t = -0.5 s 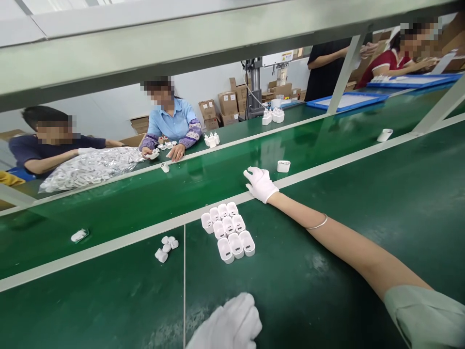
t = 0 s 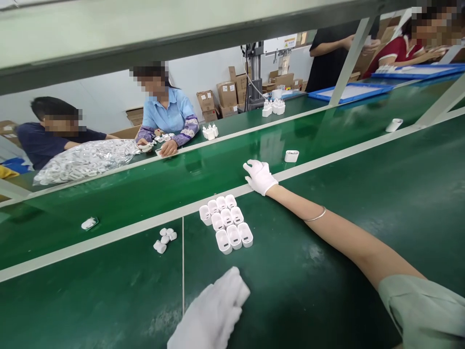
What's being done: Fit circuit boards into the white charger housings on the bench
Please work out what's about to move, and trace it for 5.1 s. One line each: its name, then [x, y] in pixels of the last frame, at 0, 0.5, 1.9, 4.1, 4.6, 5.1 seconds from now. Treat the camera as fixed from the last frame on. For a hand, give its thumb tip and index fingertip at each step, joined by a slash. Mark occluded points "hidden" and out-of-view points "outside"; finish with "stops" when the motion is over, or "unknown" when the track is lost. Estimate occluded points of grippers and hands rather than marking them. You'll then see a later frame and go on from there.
white rounded block: [242, 291] [231, 280] [232, 286] hidden [233, 279] [233, 279]
left hand: [240, 313]/[247, 285] [234, 290]/[232, 259] [235, 302]/[239, 261] unknown

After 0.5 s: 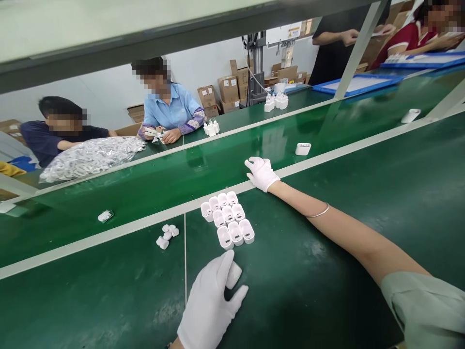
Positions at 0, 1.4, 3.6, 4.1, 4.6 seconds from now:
left hand: [235, 284]/[234, 254] [237, 296]/[240, 257] unknown

